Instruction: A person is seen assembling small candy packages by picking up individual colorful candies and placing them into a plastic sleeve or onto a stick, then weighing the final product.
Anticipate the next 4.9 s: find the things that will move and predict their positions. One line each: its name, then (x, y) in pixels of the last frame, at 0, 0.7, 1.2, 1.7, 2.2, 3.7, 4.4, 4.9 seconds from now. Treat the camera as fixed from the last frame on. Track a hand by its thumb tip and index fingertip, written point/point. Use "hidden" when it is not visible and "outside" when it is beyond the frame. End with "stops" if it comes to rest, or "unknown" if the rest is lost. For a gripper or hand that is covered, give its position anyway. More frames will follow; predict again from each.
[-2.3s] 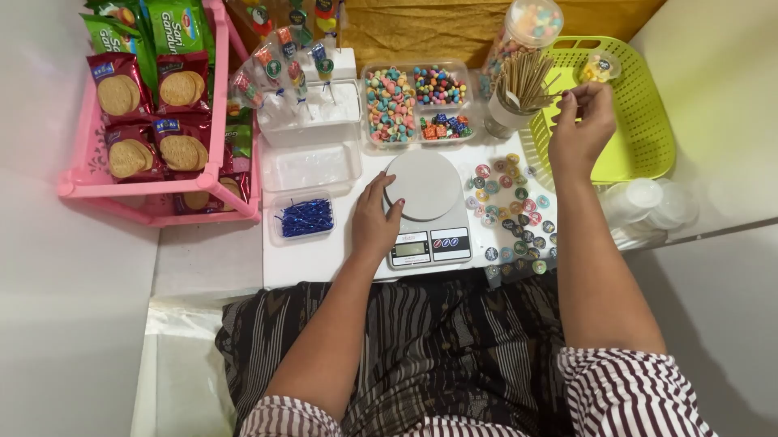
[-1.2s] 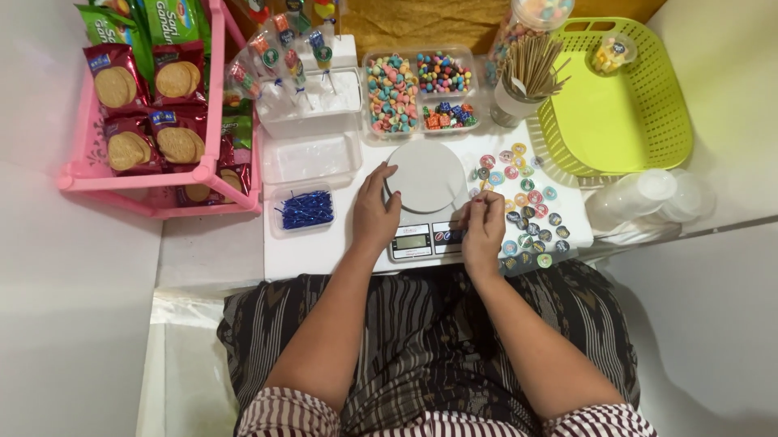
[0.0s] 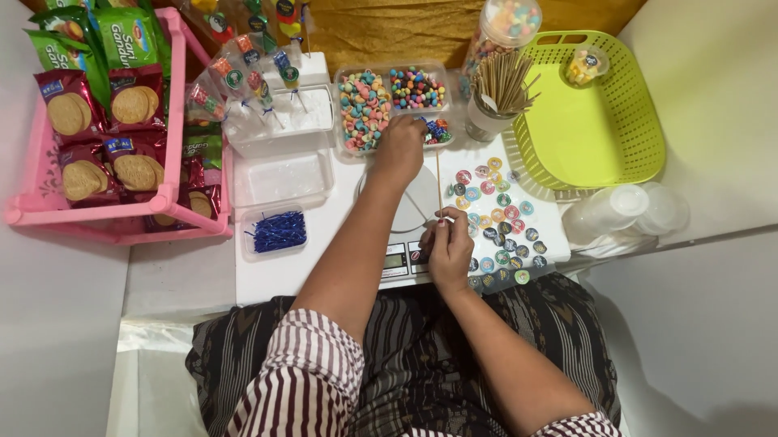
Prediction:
wooden skewer: (439, 188) (433, 186) (430, 183) (421, 187) (397, 203) stops
blue wrapped candy: hidden hidden hidden (390, 157) (358, 189) (372, 193) (383, 198) (385, 199)
left hand: (419, 137)/(423, 134) (411, 136)/(415, 133) (423, 132)/(421, 126) (389, 160)/(383, 148) (360, 199)/(353, 185) (368, 198)/(357, 191) (380, 201)/(365, 200) (383, 202)/(367, 201)
right hand: (446, 221)/(438, 217) (444, 222)/(436, 218) (444, 222)/(435, 216) (439, 221)/(432, 214) (434, 224)/(423, 218) stops

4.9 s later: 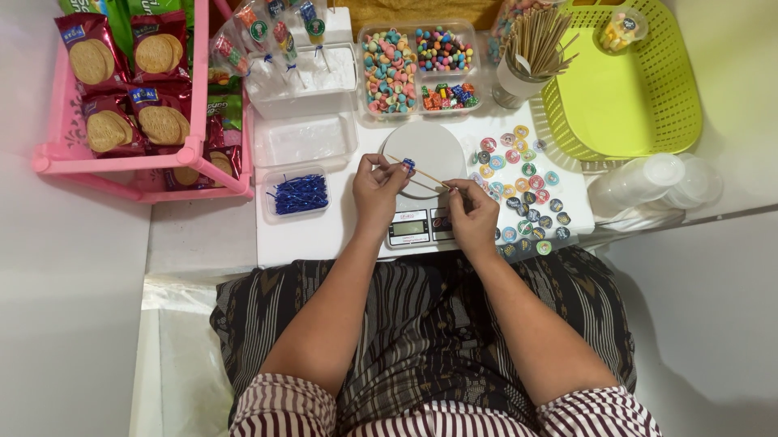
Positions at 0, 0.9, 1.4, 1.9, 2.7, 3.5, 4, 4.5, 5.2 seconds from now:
left hand: (406, 167)/(390, 165) (409, 168)/(392, 167) (409, 169)/(392, 167) (408, 168)/(393, 163) (436, 117)/(439, 101) (437, 95)/(444, 84) (386, 150)/(388, 140) (386, 165)/(377, 144) (392, 166)/(388, 145)

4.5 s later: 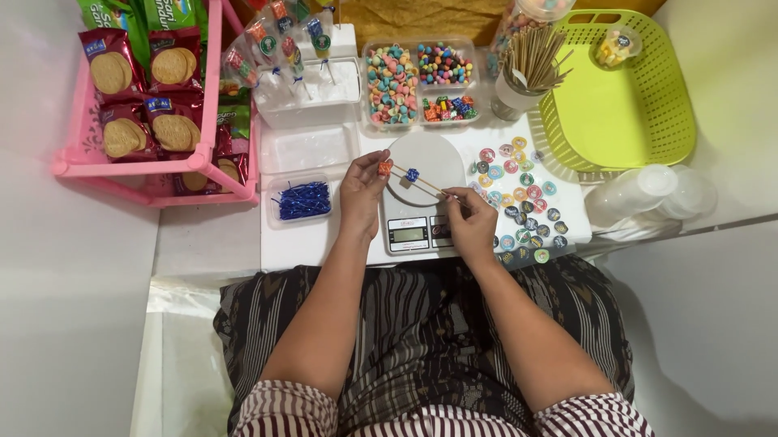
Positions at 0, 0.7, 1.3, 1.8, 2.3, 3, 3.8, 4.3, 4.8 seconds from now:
orange wrapped candy: (385, 166) (391, 168) (398, 169) stops
left hand: (387, 174)/(379, 154) (393, 175)/(389, 155) (396, 171)/(383, 154) (400, 173)/(387, 155) (402, 173)/(389, 155) (404, 170)/(390, 154) (406, 175)/(394, 153) (398, 169)/(394, 153) (397, 169)/(393, 152)

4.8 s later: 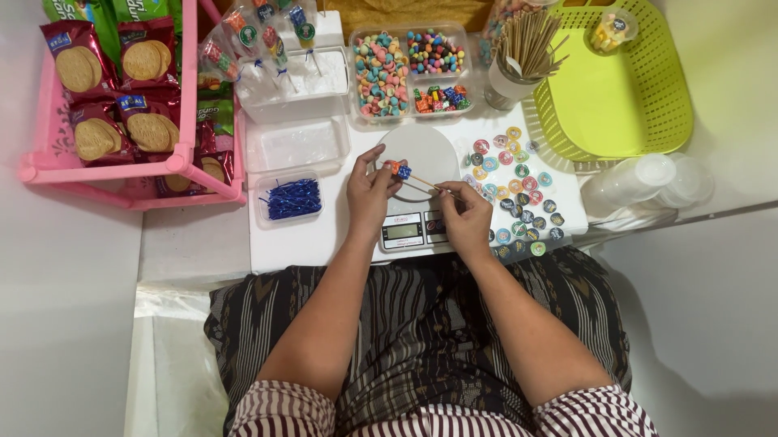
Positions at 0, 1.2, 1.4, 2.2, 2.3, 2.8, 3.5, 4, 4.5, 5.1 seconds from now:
wooden skewer: (412, 177) (430, 186) (429, 185) (409, 174) stops
green wrapped candy: hidden hidden hidden (377, 140) (366, 154) (375, 160) (384, 161) stops
left hand: (388, 165)/(384, 147) (464, 109)/(466, 102) (458, 107)/(463, 104) (376, 146)/(368, 134) (368, 161)/(360, 149) (374, 165)/(370, 151) (385, 165)/(380, 154) (386, 166)/(382, 154) (386, 165)/(383, 156) (382, 162)/(378, 152)

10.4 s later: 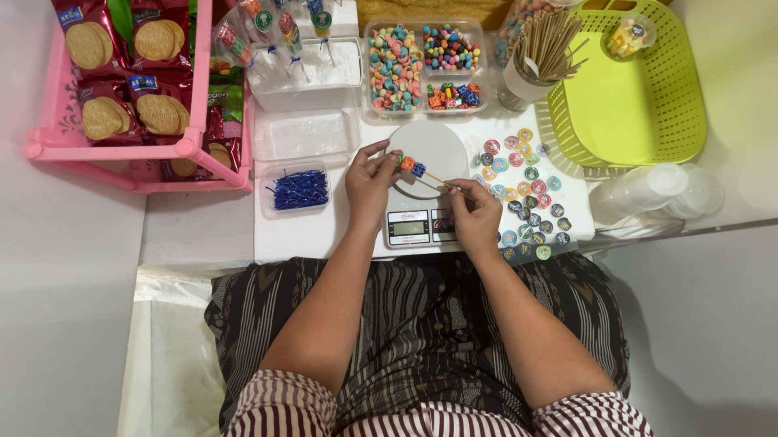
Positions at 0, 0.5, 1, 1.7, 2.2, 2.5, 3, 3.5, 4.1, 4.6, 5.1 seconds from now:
wooden skewer: (424, 172) (446, 165) (442, 167) (442, 167) (442, 167) (442, 167) (442, 167) (444, 166) (449, 166) (444, 167) (439, 174)
blue wrapped candy: (418, 169) (441, 158) (436, 161) (436, 160) (436, 160) (436, 160) (436, 160) (438, 160) (441, 161) (439, 162) (435, 170)
orange wrapped candy: (407, 163) (431, 152) (427, 154) (427, 153) (427, 153) (427, 153) (427, 153) (428, 152) (431, 155) (428, 157) (423, 167)
green wrapped candy: (397, 158) (422, 145) (419, 145) (419, 145) (419, 145) (419, 145) (419, 145) (419, 145) (421, 149) (417, 152) (411, 162)
clear plastic sleeve: hidden hidden hidden (315, 128) (428, 189) (432, 195) (449, 163) (402, 166) (382, 166) (385, 163) (393, 162)
left hand: (394, 156)/(388, 142) (360, 152)/(342, 142) (357, 149)/(339, 144) (301, 123)/(307, 113) (426, 207)/(432, 171) (433, 214)/(436, 173) (424, 193)/(424, 169) (401, 163)/(392, 158) (387, 156)/(379, 154) (390, 157)/(383, 154) (399, 173)/(384, 157)
right hand: (453, 190)/(446, 184) (473, 185)/(466, 179) (468, 185)/(461, 179) (472, 184)/(466, 176) (434, 197)/(443, 174) (442, 194)/(439, 190) (489, 171)/(481, 185) (464, 182)/(469, 172) (474, 185)/(472, 178) (473, 186)/(470, 179) (470, 187)/(465, 180)

